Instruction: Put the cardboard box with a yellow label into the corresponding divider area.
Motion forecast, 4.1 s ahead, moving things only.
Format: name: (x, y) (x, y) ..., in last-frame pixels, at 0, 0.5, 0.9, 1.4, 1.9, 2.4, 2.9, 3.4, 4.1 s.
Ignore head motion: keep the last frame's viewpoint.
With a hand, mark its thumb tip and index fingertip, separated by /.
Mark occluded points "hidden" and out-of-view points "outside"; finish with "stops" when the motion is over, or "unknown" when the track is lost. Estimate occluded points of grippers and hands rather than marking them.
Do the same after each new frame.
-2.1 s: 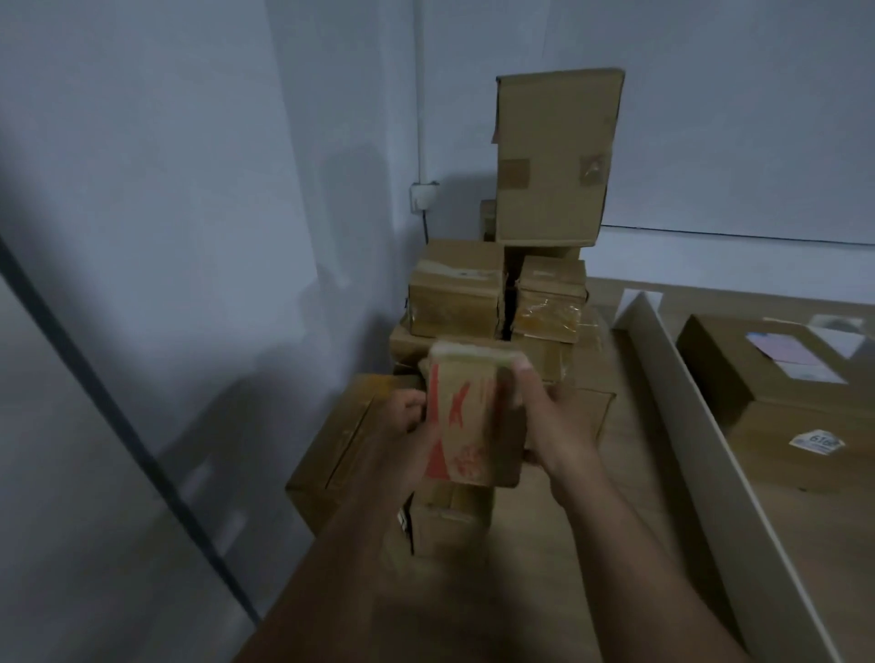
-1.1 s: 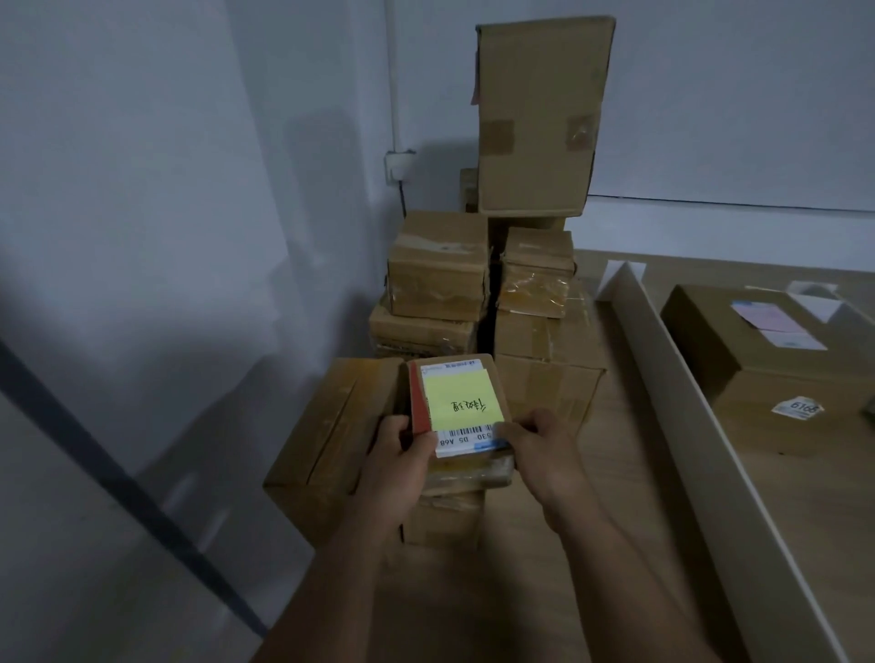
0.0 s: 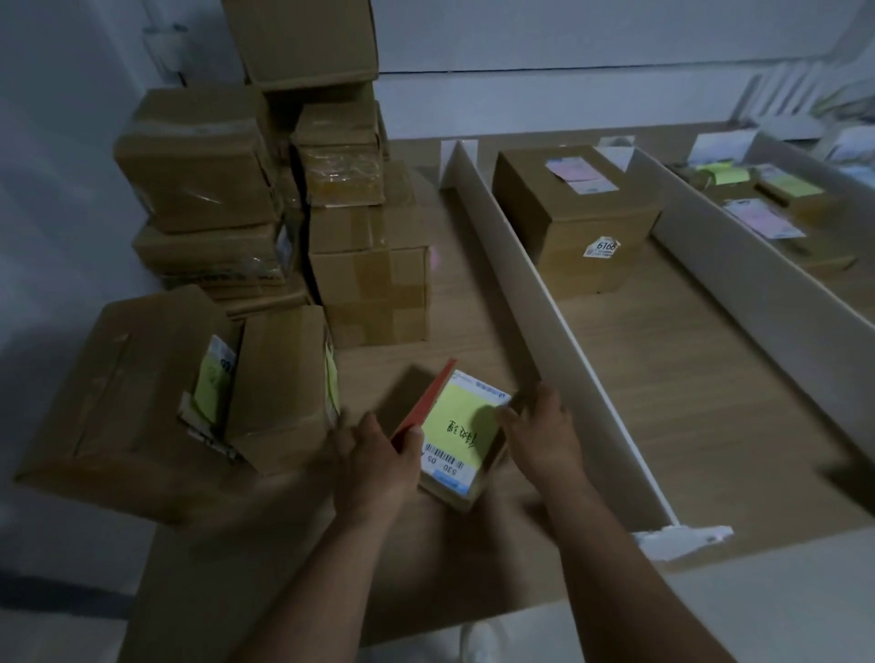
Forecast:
small cardboard box with red stripe and yellow label: (458, 433) (447, 413) (438, 414) (443, 420) (502, 318) (801, 236) (864, 268) (770, 279) (662, 236)
left hand: (413, 422)/(367, 408) (408, 409)/(383, 376) (414, 413)/(400, 393) (415, 449)/(402, 427) (460, 372)/(435, 326) (757, 303)/(721, 255) (832, 313)/(803, 272) (758, 306)/(732, 287) (658, 241)/(633, 234)
right hand: (499, 404)/(536, 386) (499, 393)/(526, 362) (481, 404)/(494, 411) (466, 443)/(469, 442) (555, 370)/(548, 330) (864, 297)/outside outside (808, 299)/(805, 282) (687, 239)/(676, 243)

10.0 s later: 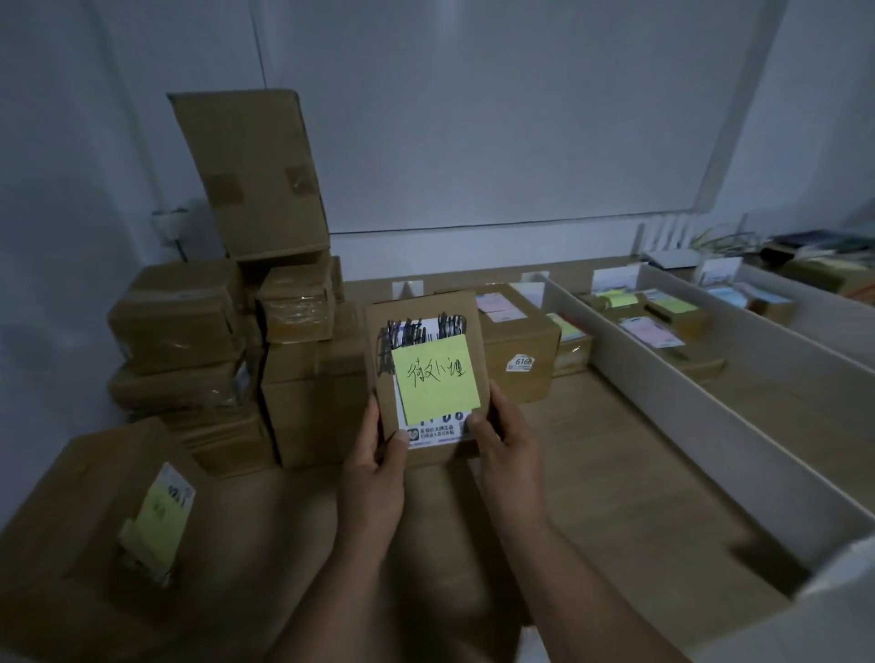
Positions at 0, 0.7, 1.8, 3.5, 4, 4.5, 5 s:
cardboard box with yellow note on scribbled label: (428, 379) (594, 324) (568, 301) stops
square cardboard box with orange tape and yellow label: (96, 540) (96, 540) (96, 540) (96, 540) (96, 540) (96, 540) (161, 531)
left hand: (402, 431)/(374, 388) (602, 360)/(577, 325) (572, 307)/(548, 288) unknown
right hand: (471, 419)/(477, 379) (662, 346)/(655, 317) (603, 299)/(595, 295) (568, 354)/(557, 343) (290, 454)/(300, 432) (154, 487)/(194, 462) (88, 520)/(103, 524)

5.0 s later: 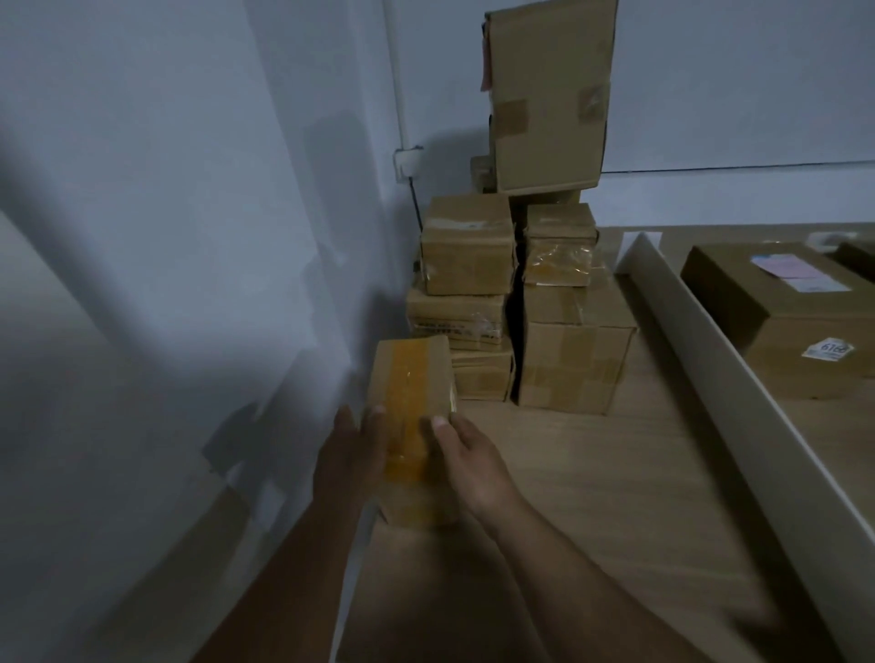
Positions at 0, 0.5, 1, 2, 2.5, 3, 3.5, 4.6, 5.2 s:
square cardboard box with orange tape and yellow label: (413, 427) (509, 431) (535, 479) (556, 445) (752, 405) outside hidden hidden hidden
left hand: (378, 407)/(354, 406) (478, 434)/(469, 406) (504, 437)/(505, 452) (529, 470)/(511, 450) (680, 429)/(653, 378) outside unknown
right hand: (434, 409)/(428, 414) (540, 431)/(530, 423) (569, 462)/(556, 458) (636, 487)/(622, 464) outside unknown

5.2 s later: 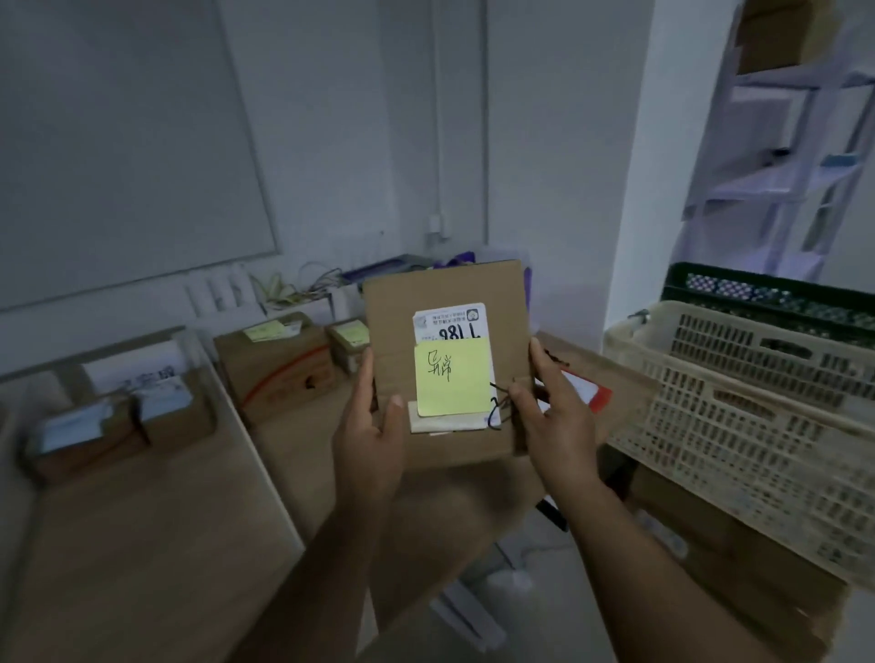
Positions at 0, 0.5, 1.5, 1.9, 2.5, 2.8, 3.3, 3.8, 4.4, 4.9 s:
square cardboard box with orange tape and yellow label: (448, 366) (384, 348) (357, 307) (357, 316) (357, 310) (358, 310) (358, 310) hidden hidden hidden
left hand: (393, 396)/(364, 346) (350, 352)/(321, 329) (335, 304)/(322, 288) (342, 304)/(322, 297) (347, 301)/(323, 293) (327, 306)/(292, 300) (189, 442)/(113, 448) unknown
right hand: (517, 380)/(532, 339) (432, 345)/(428, 317) (386, 292)/(386, 283) (386, 298)/(391, 288) (378, 295)/(384, 286) (361, 302)/(361, 281) (246, 398)/(233, 381) outside unknown

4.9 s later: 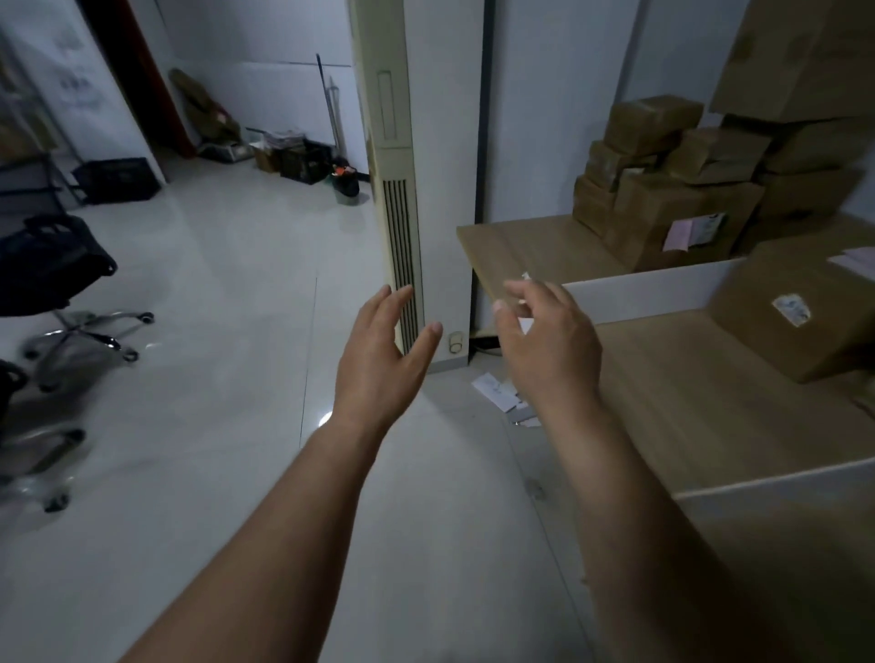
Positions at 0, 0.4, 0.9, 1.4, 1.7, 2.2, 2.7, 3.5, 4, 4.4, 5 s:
clear-taped cardboard box with yellow note on blue-white label: (652, 123) (652, 123) (652, 123) (652, 123) (652, 123) (647, 115) (626, 139) (575, 213) (569, 237) (562, 251) (550, 260)
left hand: (435, 320)/(406, 278) (416, 232)/(397, 204) (433, 157)/(428, 138) (531, 147)/(530, 124) (589, 111)/(589, 95) (628, 97)/(621, 91) (607, 103)/(604, 119) (572, 147)/(575, 175) (564, 189)/(558, 202) (539, 226)/(536, 227) (543, 218)/(540, 225)
right hand: (500, 302)/(502, 286) (465, 219)/(468, 209) (464, 160)/(470, 163) (550, 142)/(562, 147) (605, 113)/(614, 129) (629, 105)/(647, 106) (635, 113)/(637, 125) (586, 144)/(603, 194) (582, 199)/(580, 221) (555, 241)/(553, 248) (572, 233)/(594, 252)

